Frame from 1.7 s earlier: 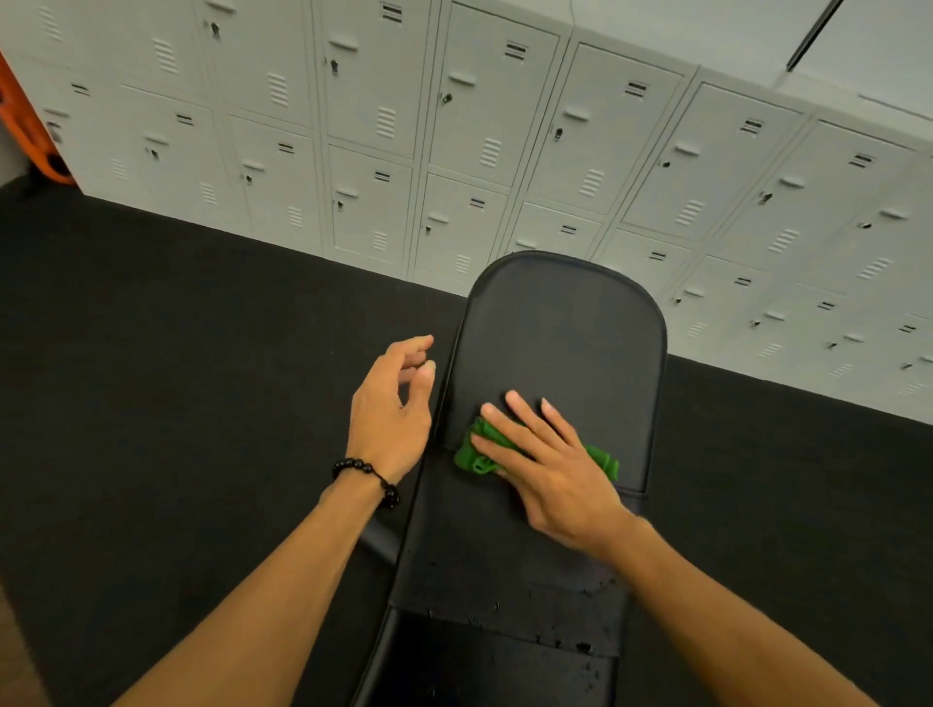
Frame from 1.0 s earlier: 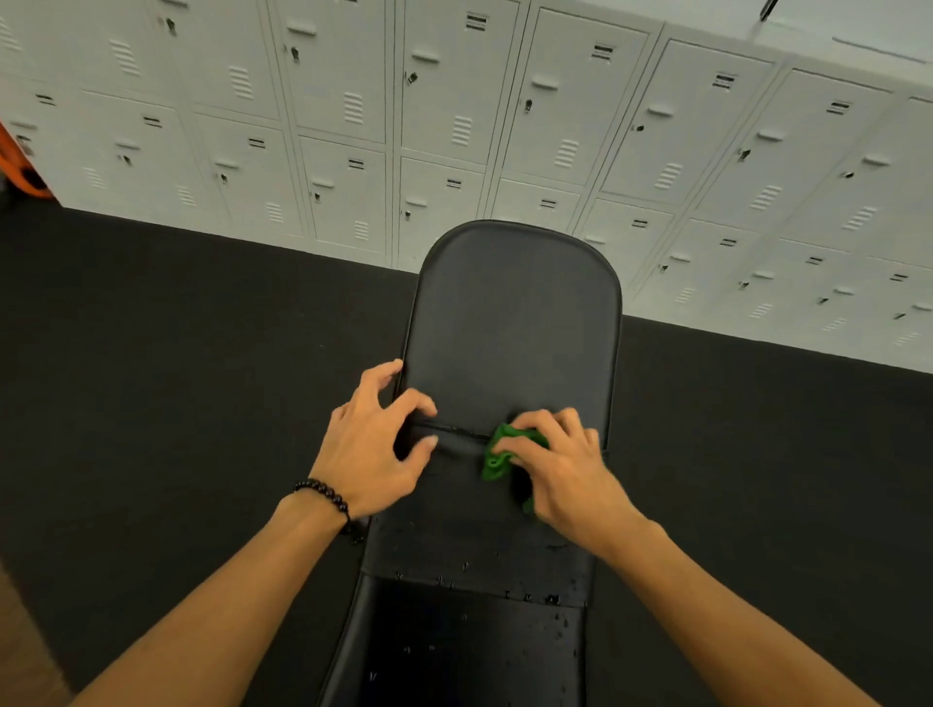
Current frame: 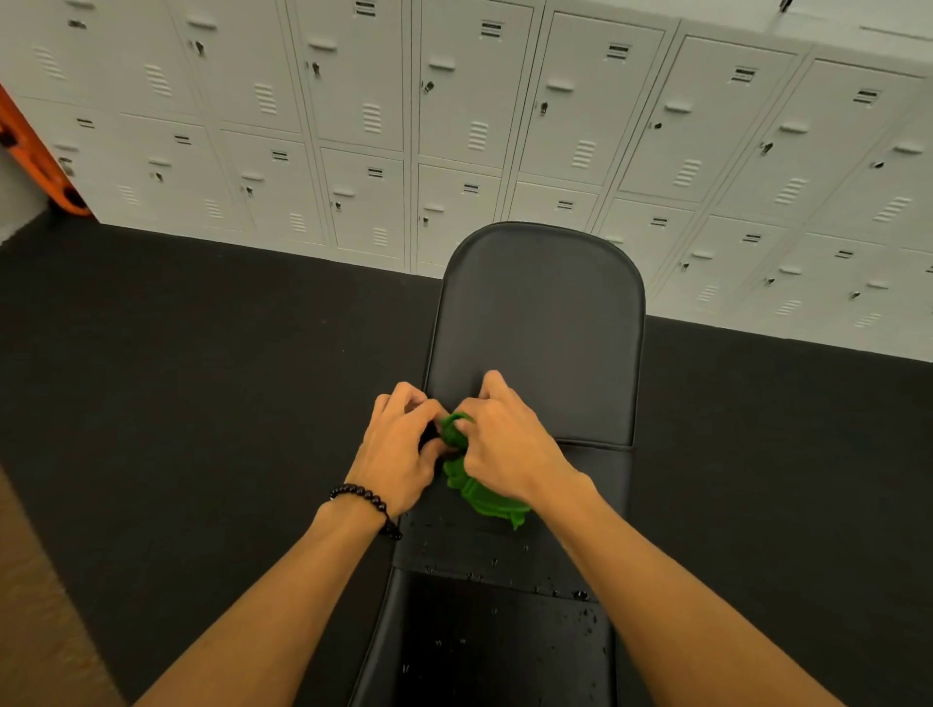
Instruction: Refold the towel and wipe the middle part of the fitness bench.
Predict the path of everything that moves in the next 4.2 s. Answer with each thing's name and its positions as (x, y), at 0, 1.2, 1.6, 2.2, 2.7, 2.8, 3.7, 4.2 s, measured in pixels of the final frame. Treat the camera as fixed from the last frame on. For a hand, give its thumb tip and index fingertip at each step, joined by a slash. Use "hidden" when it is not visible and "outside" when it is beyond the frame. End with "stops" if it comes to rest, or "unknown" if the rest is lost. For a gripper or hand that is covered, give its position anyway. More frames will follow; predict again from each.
green towel: (478, 481) (514, 488) (577, 491) (644, 493) (659, 501) (650, 498) (620, 466) (462, 476)
left hand: (441, 440)/(444, 431) (432, 411)/(420, 404) (425, 414)/(420, 401) (420, 415)/(418, 384) (472, 406)/(417, 396) (467, 411)/(418, 399) (433, 419)/(414, 404) (426, 426)/(409, 403)
right hand: (465, 432)/(461, 436) (506, 430)/(508, 430) (555, 436)/(559, 441) (614, 443)/(605, 449) (622, 450)/(614, 457) (614, 446)/(608, 447) (616, 453)/(601, 438) (454, 424)/(455, 412)

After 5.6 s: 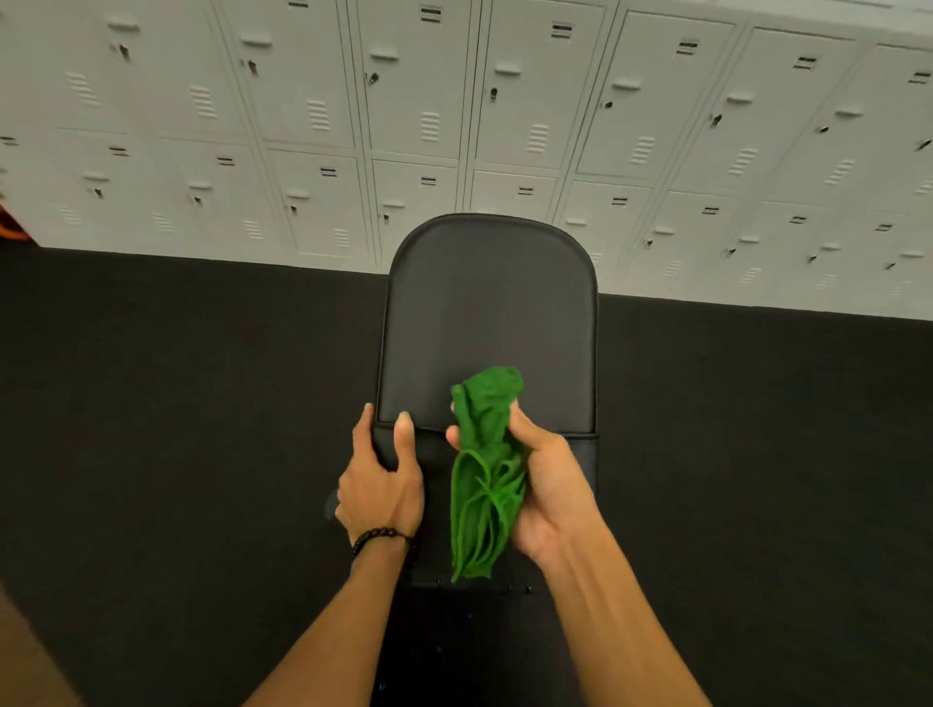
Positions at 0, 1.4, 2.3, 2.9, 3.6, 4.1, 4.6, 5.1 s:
green towel: (485, 469) (452, 582) (616, 577) (586, 573) (598, 471) (587, 494) (572, 518) (514, 444)
left hand: (402, 421)/(368, 409) (460, 512)/(472, 430) (587, 518)/(583, 545) (528, 445)/(532, 385) (530, 442)/(532, 381) (528, 441)/(530, 380) (525, 436)/(529, 379) (347, 397)/(349, 377)
right hand: (504, 400)/(460, 402) (471, 529)/(474, 498) (584, 574)/(615, 516) (549, 587)/(566, 533) (589, 467)/(604, 429) (583, 489)/(609, 450) (545, 549)/(554, 493) (497, 451)/(511, 416)

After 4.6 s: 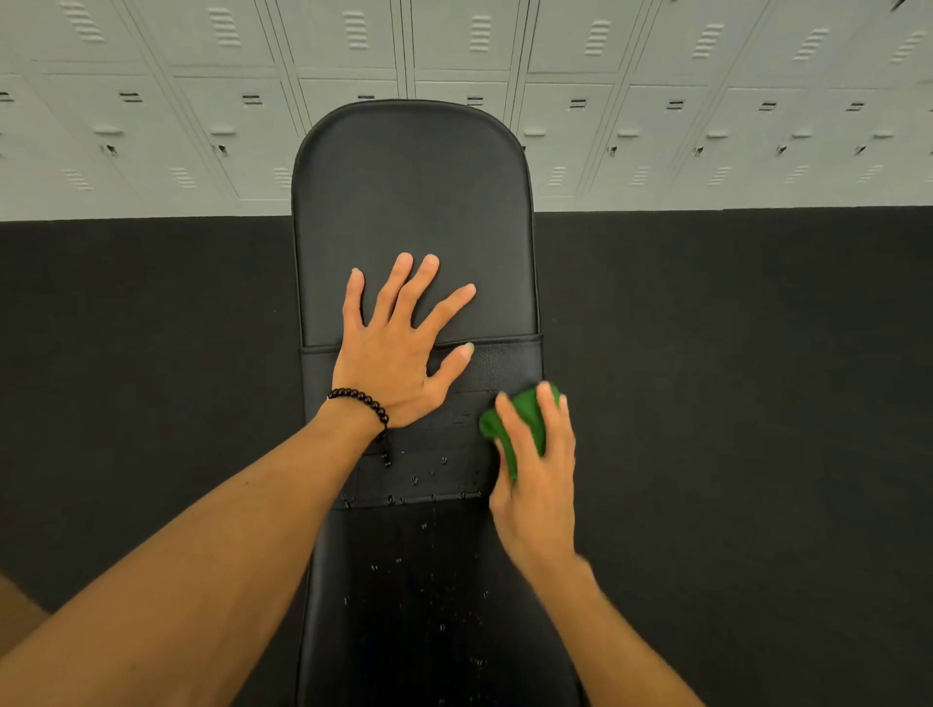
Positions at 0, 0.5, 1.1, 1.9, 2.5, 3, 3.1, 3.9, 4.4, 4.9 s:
green towel: (522, 423) (452, 354) (472, 367) (316, 503) (355, 402) (365, 466) (380, 470) (519, 264) (454, 227) (435, 227)
left hand: (463, 345)/(463, 285) (263, 323)/(263, 303) (323, 319)/(316, 335) (280, 424)/(284, 432) (275, 388)/(291, 385) (354, 455)/(366, 427) (377, 452)/(385, 432) (360, 319)/(366, 301) (338, 308)/(323, 260) (354, 310)/(316, 261)
right hand: (499, 456)/(501, 400) (436, 364)/(446, 325) (468, 388)/(445, 345) (329, 514)/(279, 501) (344, 407)/(320, 374) (331, 372)/(346, 379) (377, 387)/(403, 376) (497, 263)/(498, 251) (416, 234)/(412, 177) (399, 261)/(376, 213)

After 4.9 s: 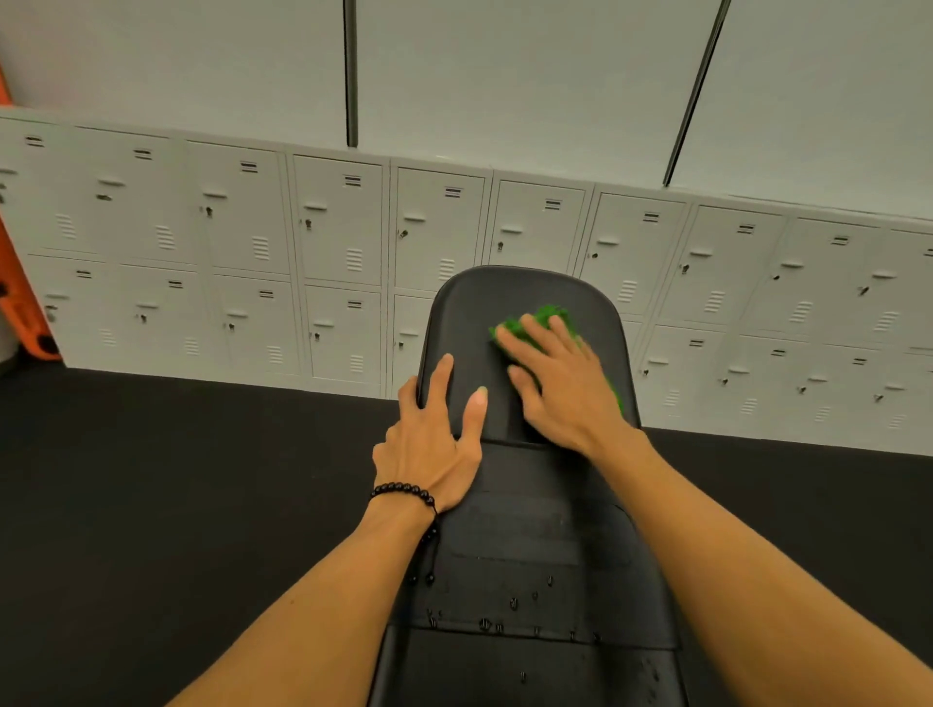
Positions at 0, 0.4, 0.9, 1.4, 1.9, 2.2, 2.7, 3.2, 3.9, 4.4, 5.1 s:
green towel: (551, 343) (564, 342) (432, 319) (427, 383) (430, 314) (451, 267) (597, 329) (621, 315) (536, 264) (580, 294) (586, 376)
left hand: (480, 393)/(449, 354) (467, 389)/(442, 348) (378, 391)/(365, 359) (337, 370)/(360, 362) (408, 321)/(414, 326) (467, 300)/(458, 271) (554, 381)/(512, 291) (556, 382)/(512, 293) (483, 279)/(460, 258) (450, 285)/(445, 295) (442, 388)/(428, 368)
right hand: (516, 367)/(501, 329) (527, 365)/(514, 324) (430, 333)/(415, 327) (442, 400)/(423, 405) (440, 359)/(422, 361) (460, 264)/(454, 275) (594, 289)/(589, 291) (609, 336)/(611, 308) (520, 296)/(514, 253) (571, 336)/(563, 279) (546, 401)/(548, 351)

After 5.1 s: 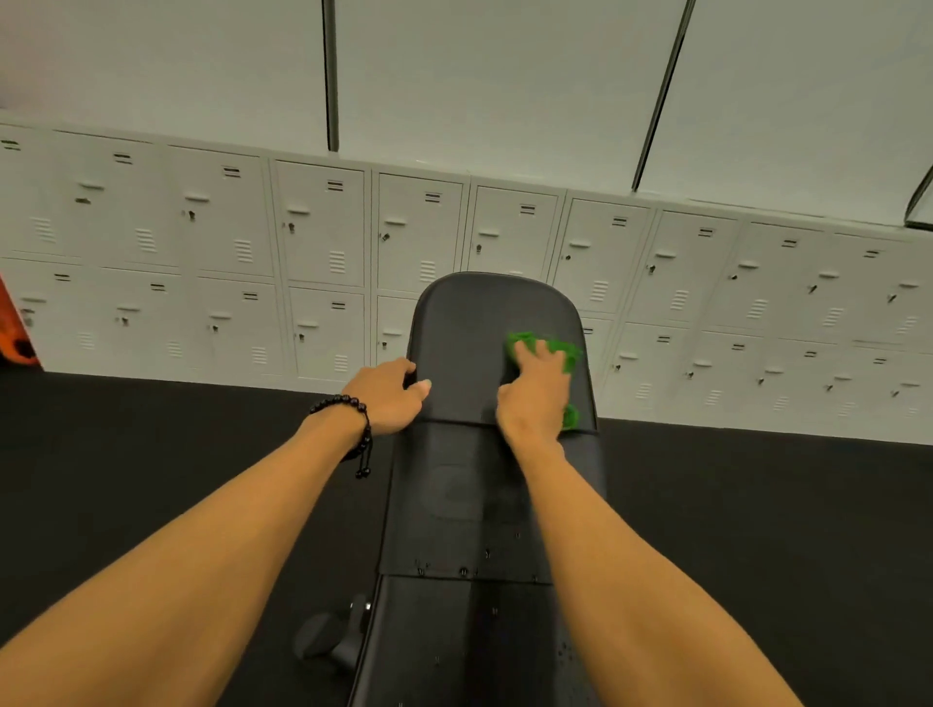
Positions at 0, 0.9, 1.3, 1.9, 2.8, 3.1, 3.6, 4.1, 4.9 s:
green towel: (548, 367) (516, 552) outside outside (588, 495) (578, 480) (579, 454) (562, 468) (572, 479)
left hand: (425, 380)/(412, 363) (572, 445)/(509, 477) (579, 654)/(537, 635) outside/(649, 666) (508, 511)/(466, 449) (504, 503)/(466, 450) (493, 492)/(469, 449) stops
right hand: (515, 390)/(516, 347) (554, 619)/(531, 549) (654, 618)/(592, 640) (644, 621)/(549, 651) (586, 532)/(579, 480) (563, 496)/(563, 468) (562, 466)/(562, 444) (544, 478)/(539, 453) (559, 480)/(555, 461)

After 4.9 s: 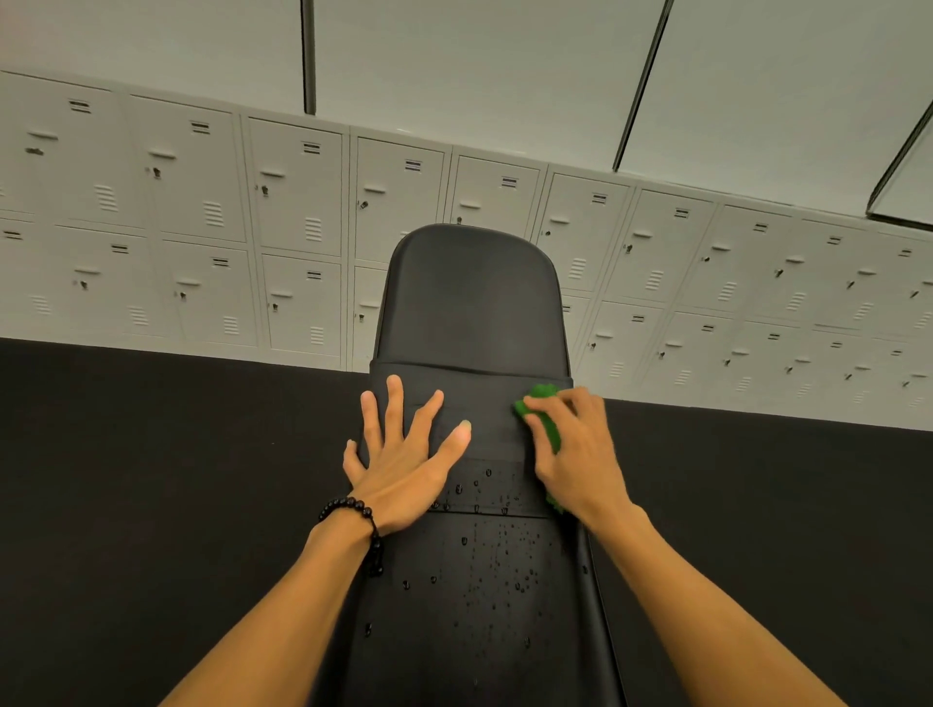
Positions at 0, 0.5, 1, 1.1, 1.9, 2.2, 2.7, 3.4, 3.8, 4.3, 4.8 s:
green towel: (544, 420) (552, 409) (541, 408) (519, 390) (430, 414) (419, 398) (395, 399) (404, 442) (460, 439) (532, 457) (549, 431)
left hand: (467, 428)/(443, 390) (467, 427)/(443, 389) (427, 405)/(407, 365) (421, 400)/(401, 362) (308, 393)/(317, 378) (313, 376)/(342, 379) (313, 376)/(336, 387) (267, 372)/(306, 389) (353, 367)/(389, 371) (401, 363)/(383, 366) (418, 381)/(400, 370)
right hand: (531, 421)/(528, 404) (545, 387)/(548, 384) (527, 392)/(527, 385) (505, 370)/(503, 360) (374, 414)/(367, 410) (371, 413)/(358, 398) (371, 415)/(356, 406) (361, 471)/(350, 461) (404, 414)/(404, 411) (493, 397)/(492, 401) (536, 399)/(541, 394)

